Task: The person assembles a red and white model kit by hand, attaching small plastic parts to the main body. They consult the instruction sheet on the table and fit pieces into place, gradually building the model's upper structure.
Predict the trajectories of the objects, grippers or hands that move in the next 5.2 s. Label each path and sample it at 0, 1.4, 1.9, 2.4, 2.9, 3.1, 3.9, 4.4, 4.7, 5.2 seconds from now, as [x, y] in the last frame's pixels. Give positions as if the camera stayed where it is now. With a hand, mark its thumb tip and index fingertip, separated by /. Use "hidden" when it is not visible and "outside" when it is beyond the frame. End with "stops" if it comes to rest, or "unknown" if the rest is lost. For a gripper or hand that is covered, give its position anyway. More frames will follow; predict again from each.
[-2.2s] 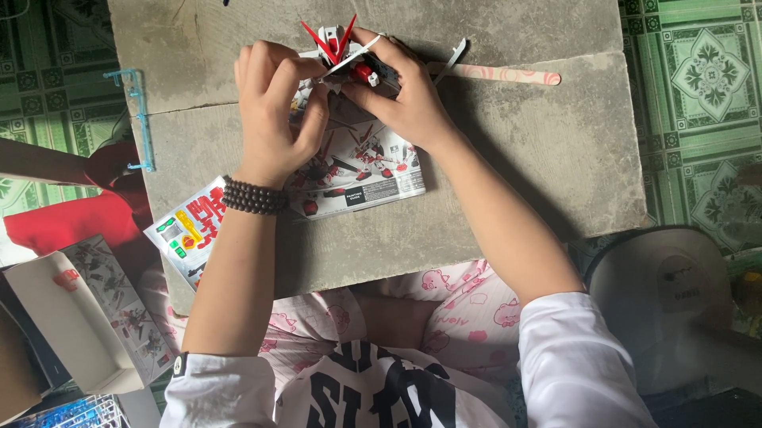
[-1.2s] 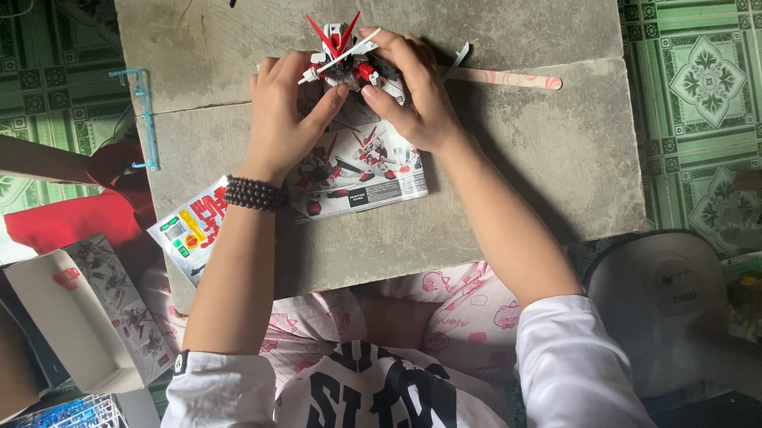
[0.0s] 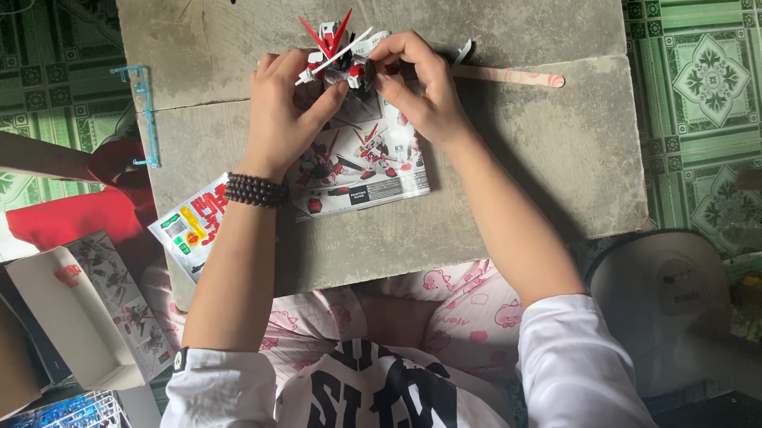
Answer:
red and white robot model: [338, 62] [340, 67] [321, 59] [280, 31] [274, 26] [282, 29] [225, 10] [280, 26] [312, 41] [271, 26]
folded instruction sheet: [358, 152] [358, 152] [358, 152] [319, 125] [319, 113] [353, 112] [346, 121] [333, 107] stops
left hand: [343, 85]/[321, 77] [339, 93]/[321, 79] [317, 83]/[303, 65] [295, 55]/[286, 47] [290, 52]/[282, 41] [294, 54]/[286, 43] [247, 34]/[235, 36] [299, 46]/[295, 22] [330, 67]/[320, 46] [294, 42]/[284, 33]
right hand: [377, 77]/[373, 61] [358, 87]/[371, 75] [413, 54]/[407, 52] [356, 92]/[361, 61] [360, 69]/[313, 83] [384, 74]/[410, 12] [352, 124]/[345, 66] [341, 123]/[338, 74] [382, 90]/[364, 69] [443, 45]/[439, 25]

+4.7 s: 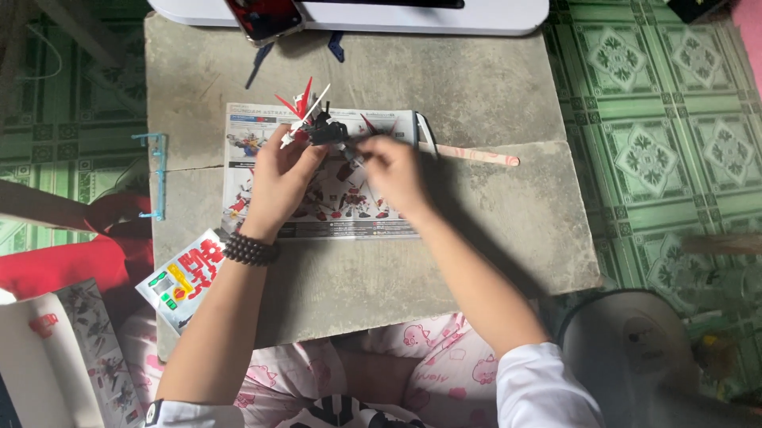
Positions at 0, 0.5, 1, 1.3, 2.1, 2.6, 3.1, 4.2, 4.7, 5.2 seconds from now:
red and white robot model: [314, 126] [283, 113] [276, 104] [278, 107] [274, 107] [243, 99] [254, 99] stops
left hand: [328, 146]/[321, 129] [300, 126]/[292, 118] [293, 120]/[288, 117] [293, 122]/[290, 116] [286, 123]/[285, 113] [254, 110]/[256, 116] [266, 114]/[269, 110] stops
right hand: [370, 164]/[355, 147] [420, 131]/[417, 116] [427, 120]/[418, 113] [423, 120]/[413, 114] [423, 117]/[411, 113] [424, 114]/[411, 112] [398, 132]/[403, 125] [419, 133]/[413, 130] [413, 135]/[405, 134] [413, 136]/[404, 136]

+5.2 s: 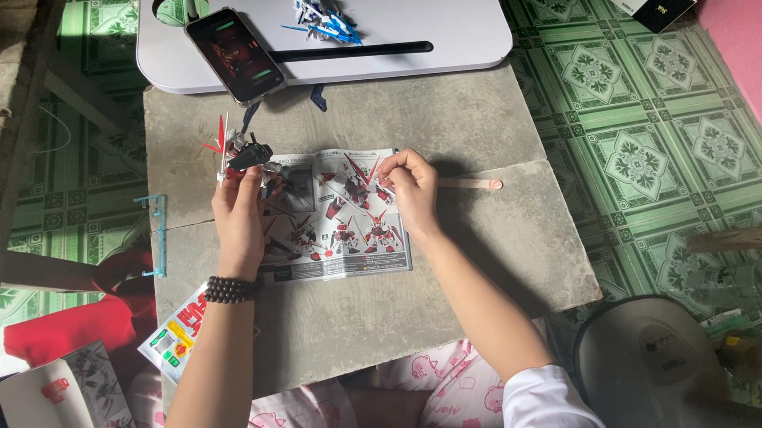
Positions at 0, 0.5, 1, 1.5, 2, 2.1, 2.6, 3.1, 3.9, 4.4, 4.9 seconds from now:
red and white robot model: [244, 157] [245, 157] [246, 157] [260, 160] [321, 176] [323, 176] [326, 181] [325, 187] [324, 181] [317, 173] [299, 166]
left hand: [254, 169]/[257, 166] [253, 169]/[258, 166] [255, 171]/[257, 164] [273, 171]/[270, 162] [321, 193]/[300, 180] [322, 195]/[298, 178] [326, 196]/[302, 171] [324, 197]/[305, 174] [322, 196]/[302, 174] [315, 188]/[289, 169] [298, 180]/[278, 168]
right hand: [392, 173]/[384, 174] [395, 171]/[386, 173] [405, 167]/[396, 167] [390, 170]/[379, 170] [329, 208]/[341, 170] [328, 208]/[345, 171] [331, 201]/[346, 177] [344, 205]/[343, 183] [357, 194]/[344, 171] [375, 167]/[374, 154] [383, 162]/[375, 159]

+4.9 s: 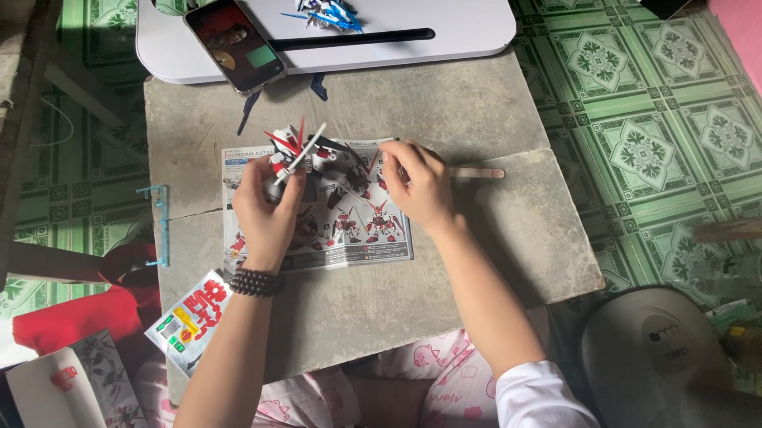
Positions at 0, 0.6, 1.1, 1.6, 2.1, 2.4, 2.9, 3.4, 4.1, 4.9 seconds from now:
red and white robot model: [300, 157] [269, 150] [322, 166] [327, 171] [320, 168] [316, 165] [314, 164] [308, 165] [332, 174] [324, 203]
left hand: [300, 171]/[279, 160] [281, 162]/[258, 154] [322, 185]/[295, 165] [327, 189]/[300, 167] [317, 186]/[291, 163] [314, 183]/[286, 163] [317, 180]/[284, 162] [316, 182]/[283, 163] [327, 194]/[318, 179] [299, 196]/[325, 169]
right hand: [385, 152]/[376, 149] [395, 147]/[389, 141] [352, 169]/[345, 158] [357, 166]/[354, 160] [346, 177]/[344, 174] [340, 183]/[337, 182] [337, 193]/[328, 191] [327, 206]/[317, 201] [333, 187]/[339, 158] [324, 220]/[320, 198]

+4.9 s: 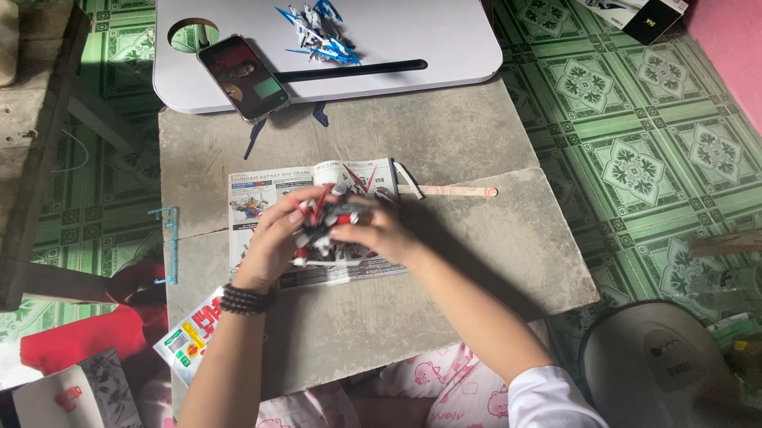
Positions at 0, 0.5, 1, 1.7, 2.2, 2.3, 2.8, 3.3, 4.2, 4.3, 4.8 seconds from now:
red and white robot model: [325, 221] [296, 232] [300, 225] [306, 218] [314, 213] [316, 211] [317, 209] [322, 202] [330, 207] stops
left hand: [302, 214]/[326, 189] [276, 228]/[284, 200] [277, 209]/[283, 177] [292, 219]/[287, 196] [299, 215]/[293, 192] [298, 212]/[290, 189] [301, 205]/[293, 185] [304, 205]/[295, 184] [311, 214]/[311, 191] stops
right hand: [325, 236]/[321, 216] [307, 245]/[304, 212] [314, 234]/[313, 212] [321, 216]/[328, 216] [328, 205]/[334, 206] [330, 205]/[334, 206] [328, 209]/[329, 202] [334, 195]/[333, 199] [345, 200]/[351, 209] stops

